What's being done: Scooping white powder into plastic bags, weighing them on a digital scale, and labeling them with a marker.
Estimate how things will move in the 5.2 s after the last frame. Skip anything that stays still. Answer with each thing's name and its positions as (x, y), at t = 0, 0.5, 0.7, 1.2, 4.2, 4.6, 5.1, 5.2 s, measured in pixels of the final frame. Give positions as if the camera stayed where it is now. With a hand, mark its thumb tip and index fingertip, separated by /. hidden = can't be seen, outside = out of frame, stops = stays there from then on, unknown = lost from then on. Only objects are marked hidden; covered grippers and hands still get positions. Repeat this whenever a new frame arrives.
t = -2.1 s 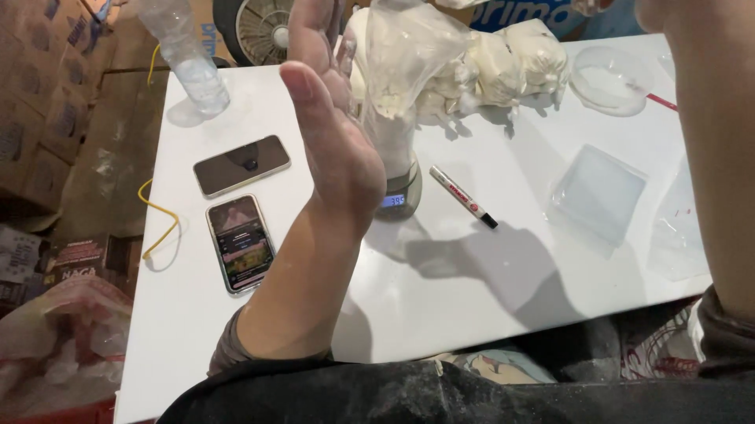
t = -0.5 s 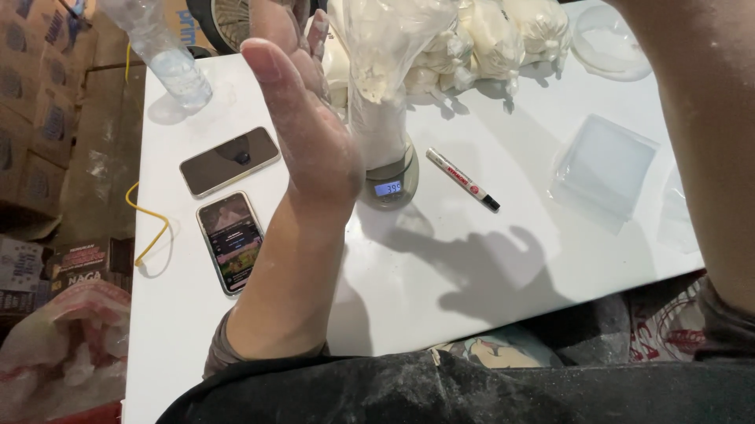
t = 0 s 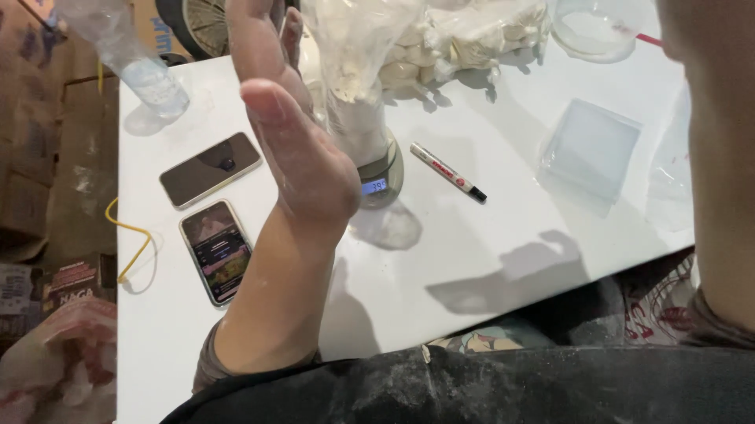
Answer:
clear plastic scoop: hidden outside outside (748, 294) (692, 105) outside outside (751, 286)
left hand: (249, 97)/outside outside outside outside (492, 250)/(492, 108) outside outside outside

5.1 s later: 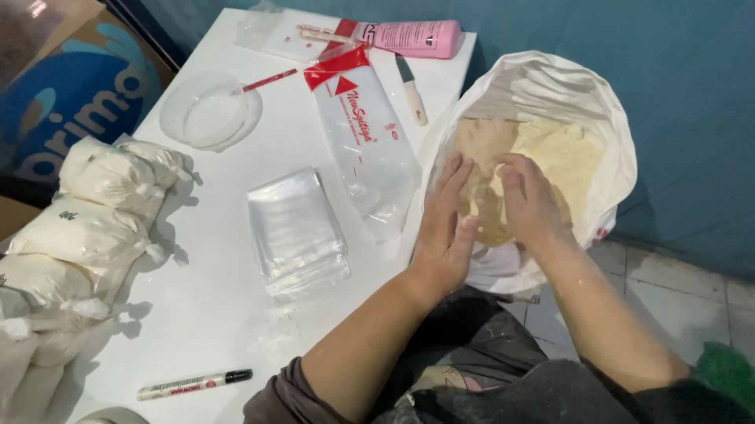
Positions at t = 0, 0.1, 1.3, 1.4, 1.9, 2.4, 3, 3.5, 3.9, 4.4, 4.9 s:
clear plastic bag of white powder: outside outside outside outside outside outside (264, 373) (277, 365) (283, 364) (286, 331) (288, 331)
left hand: (469, 215)/(468, 161) (448, 221)/(450, 162) unknown
right hand: (506, 175)/(497, 166) (514, 186)/(494, 153) outside/(62, 399) outside unknown

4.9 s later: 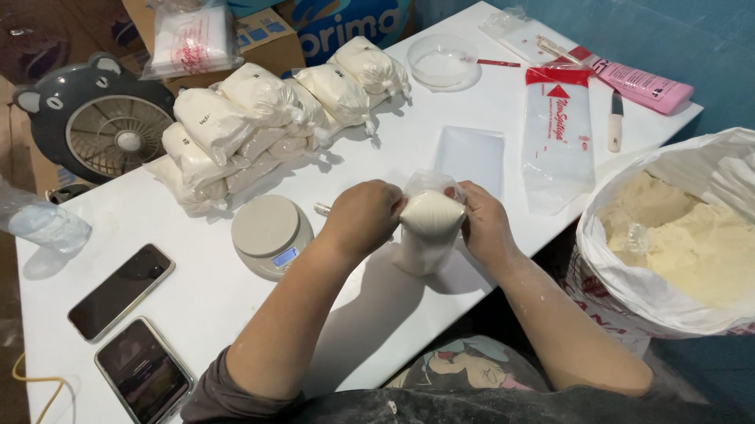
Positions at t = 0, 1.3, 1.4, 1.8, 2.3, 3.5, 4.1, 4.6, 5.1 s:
clear plastic bag of white powder: (429, 226) (429, 220) (430, 220) (441, 231) (432, 228) (429, 225) (420, 248) (413, 249) (412, 249)
left hand: (393, 209)/(393, 220) (395, 171)/(381, 188) (396, 169)/(385, 183) (418, 226)/(422, 222) (417, 262)/(412, 263) (401, 221)/(396, 229) (385, 191)/(379, 201) (377, 191)/(377, 196) (394, 195)/(377, 181)
right hand: (449, 188)/(439, 201) (468, 144)/(455, 148) (473, 146)/(456, 152) (476, 231)/(463, 222) (461, 250)/(461, 253) (476, 209)/(481, 207) (474, 173)/(484, 175) (474, 177)/(486, 185) (436, 210)/(443, 207)

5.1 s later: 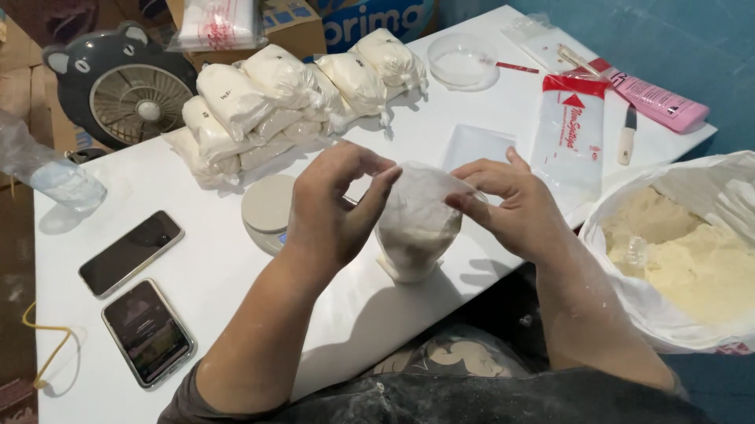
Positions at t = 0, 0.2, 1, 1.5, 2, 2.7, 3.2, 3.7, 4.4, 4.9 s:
clear plastic bag of white powder: (416, 233) (418, 227) (424, 229) (438, 222) hidden hidden (435, 230) (425, 224) (428, 221) (425, 227)
left hand: (404, 180)/(389, 165) (389, 190)/(391, 179) (399, 185)/(391, 190) (457, 230)/(451, 211) (458, 240)/(452, 206) (445, 250)/(448, 209) (431, 221)/(428, 221) (409, 202)/(408, 202) (408, 209)/(416, 200) (407, 205)/(416, 202)
right hand: (443, 201)/(449, 198) (462, 182)/(462, 186) (471, 180)/(471, 182) (426, 232)/(418, 188) (407, 242)/(385, 215) (408, 244)/(383, 219) (462, 204)/(441, 194) (441, 180)/(441, 183) (408, 205)/(411, 216) (425, 196)/(417, 193)

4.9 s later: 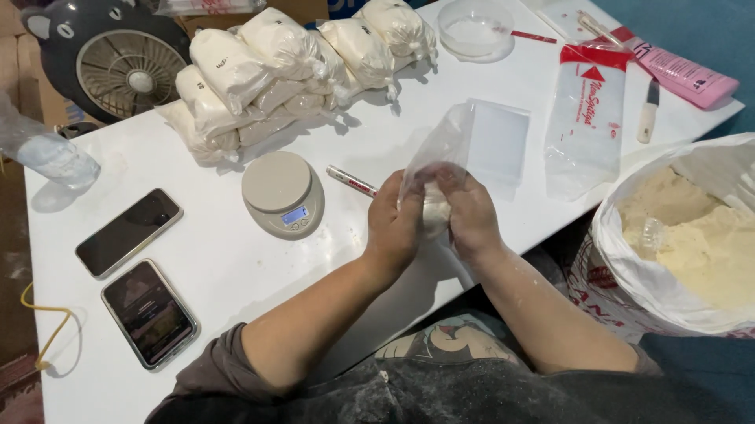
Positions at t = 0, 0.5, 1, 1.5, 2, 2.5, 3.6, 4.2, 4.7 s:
clear plastic bag of white powder: (434, 206) (418, 207) (417, 205) (420, 211) (430, 208) (432, 202) (430, 199) (387, 242) (386, 246)
left hand: (416, 183)/(426, 180) (399, 179)/(412, 183) (392, 181)/(407, 184) (400, 181)/(410, 186) (406, 176)/(416, 178) (396, 173)/(416, 174) (422, 211)/(418, 207) (439, 238)/(427, 204) (436, 229)/(438, 201)
right hand: (435, 173)/(425, 170) (409, 188)/(416, 173) (399, 196)/(427, 175) (428, 189)/(431, 175) (440, 180)/(442, 171) (466, 167)/(461, 176) (426, 205)/(409, 173) (391, 246)/(375, 196) (397, 255)/(384, 192)

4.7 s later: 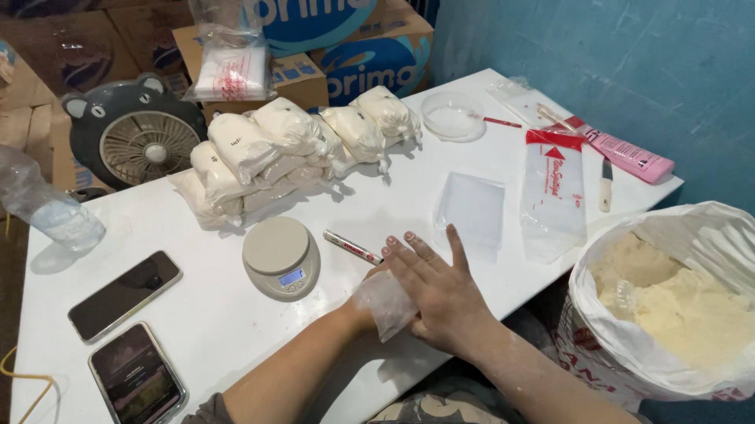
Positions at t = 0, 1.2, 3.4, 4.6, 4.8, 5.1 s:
clear plastic bag of white powder: (388, 304) (425, 279) (407, 252) (361, 253) (365, 251) (381, 265)
left hand: (434, 287)/(434, 262) (440, 304)/(429, 257) (370, 231)/(403, 222) (298, 201)/(356, 198) (299, 203)/(353, 199) (328, 224)/(363, 228)
right hand: (398, 312)/(386, 253) (458, 271)/(433, 265) (405, 305)/(400, 298) (387, 329)/(428, 269) (371, 296)/(402, 265) (404, 325)/(413, 247)

